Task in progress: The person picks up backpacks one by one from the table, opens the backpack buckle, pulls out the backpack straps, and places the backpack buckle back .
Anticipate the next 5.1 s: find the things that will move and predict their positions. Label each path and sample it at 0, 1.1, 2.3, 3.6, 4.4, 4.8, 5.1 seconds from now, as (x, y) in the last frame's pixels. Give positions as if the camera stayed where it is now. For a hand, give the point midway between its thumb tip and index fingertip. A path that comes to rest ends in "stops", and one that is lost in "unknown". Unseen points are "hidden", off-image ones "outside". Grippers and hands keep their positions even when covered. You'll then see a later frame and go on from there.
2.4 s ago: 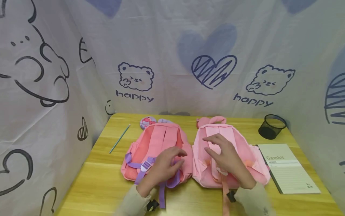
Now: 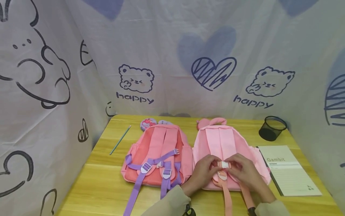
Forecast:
right hand: (221, 162) (220, 163) (220, 165) (223, 165) stops

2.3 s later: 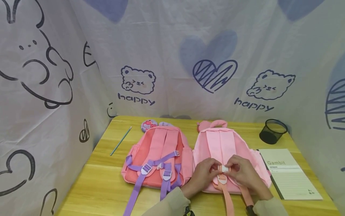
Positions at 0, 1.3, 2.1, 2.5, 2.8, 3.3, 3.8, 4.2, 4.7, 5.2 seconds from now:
left hand: (217, 166) (217, 164) (217, 162) (217, 161) (216, 162) (216, 162) (217, 164) (215, 160) stops
right hand: (221, 167) (223, 167) (228, 165) (227, 166) (225, 166) (223, 162) (222, 164) (221, 162) (218, 162) (217, 162)

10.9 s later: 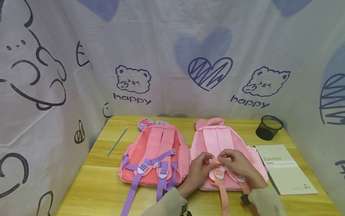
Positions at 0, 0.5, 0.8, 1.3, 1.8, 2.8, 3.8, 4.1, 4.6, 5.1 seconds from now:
right hand: (214, 156) (214, 156) (213, 155) (213, 158) (214, 159) (220, 158) (222, 162) (222, 162) (218, 163) (217, 163)

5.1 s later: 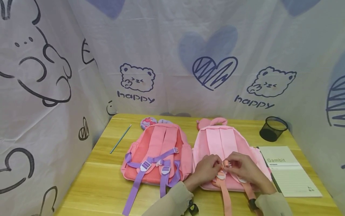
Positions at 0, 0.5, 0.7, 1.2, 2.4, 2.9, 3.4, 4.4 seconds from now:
left hand: (217, 162) (221, 162) (219, 162) (220, 162) (218, 162) (222, 155) (222, 154) (219, 153)
right hand: (220, 163) (222, 161) (222, 160) (223, 160) (222, 158) (222, 153) stops

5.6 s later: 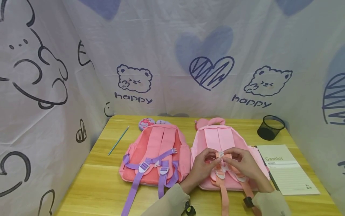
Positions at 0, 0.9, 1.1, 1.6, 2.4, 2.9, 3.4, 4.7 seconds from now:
right hand: (219, 154) (219, 154) (219, 153) (220, 155) (219, 154) (221, 157) (223, 157) (226, 152)

